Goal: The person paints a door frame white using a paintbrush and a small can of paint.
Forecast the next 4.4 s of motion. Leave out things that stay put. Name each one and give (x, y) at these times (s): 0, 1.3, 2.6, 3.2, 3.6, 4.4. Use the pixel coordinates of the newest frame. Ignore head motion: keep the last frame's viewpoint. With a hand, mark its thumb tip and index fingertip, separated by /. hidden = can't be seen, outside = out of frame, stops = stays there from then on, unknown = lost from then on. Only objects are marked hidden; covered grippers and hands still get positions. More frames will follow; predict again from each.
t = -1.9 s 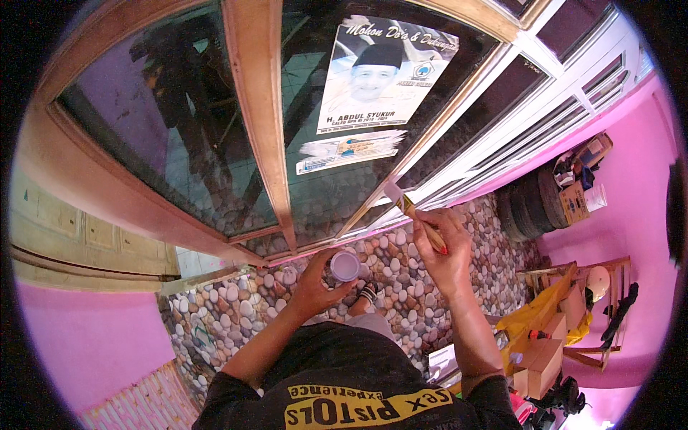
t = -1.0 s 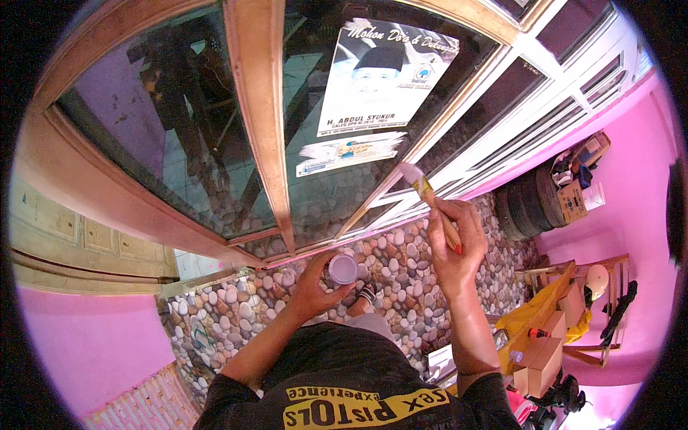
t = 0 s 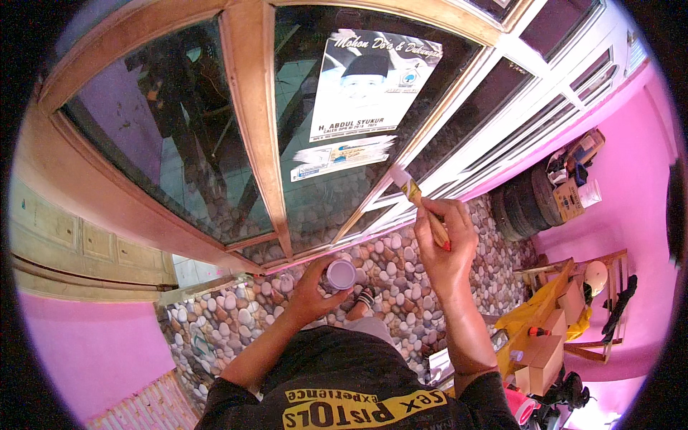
wooden-handled paintbrush: (421, 205) (458, 180) (510, 157) (502, 165) (510, 144) (490, 161)
right hand: (422, 214)/(427, 202) (455, 186)/(463, 177) (504, 165)/(516, 158) (500, 173)/(514, 165) (505, 152)/(521, 142) (490, 166)/(504, 156)

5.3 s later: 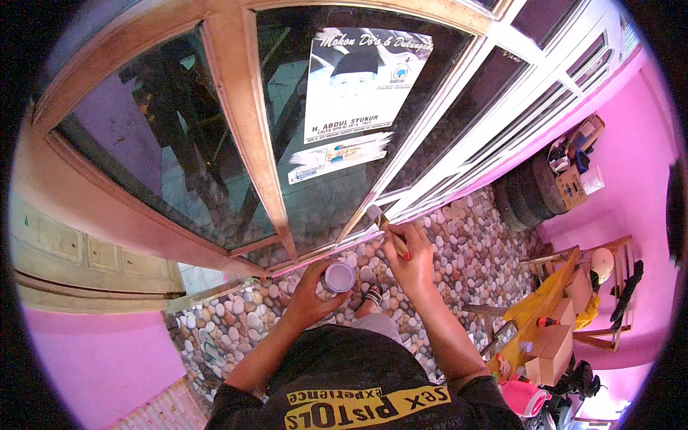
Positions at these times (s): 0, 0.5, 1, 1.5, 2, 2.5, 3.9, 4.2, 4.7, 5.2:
wooden-handled paintbrush: (389, 231) (404, 213) (396, 212) (399, 214) (432, 192) (474, 160) (510, 133) (457, 206) (407, 275) (377, 286)
right hand: (388, 236)/(394, 229) (402, 217)/(408, 211) (395, 219)/(402, 212) (397, 219)/(404, 211) (430, 196)/(438, 189) (474, 163)/(486, 155) (508, 146)/(522, 137) (464, 217)/(471, 210) (412, 282)/(418, 273) (377, 290)/(382, 281)

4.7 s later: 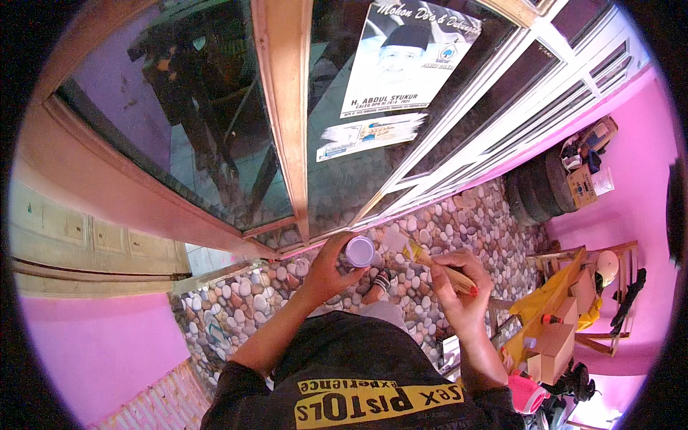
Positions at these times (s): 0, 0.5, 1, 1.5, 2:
wooden-handled paintbrush: (429, 262) (397, 272) (447, 252) (470, 238) (457, 230)
small paint can: (359, 253) (359, 258) (340, 276) (350, 283) (355, 278)
left hand: (365, 269)/(355, 234) (365, 276)/(356, 241) (349, 292)/(340, 260) (364, 293)/(350, 264) (367, 287)/(352, 263)
right hand: (434, 269)/(440, 260) (396, 276)/(402, 268) (460, 254)/(456, 254) (483, 238)/(479, 238) (471, 232)/(467, 232)

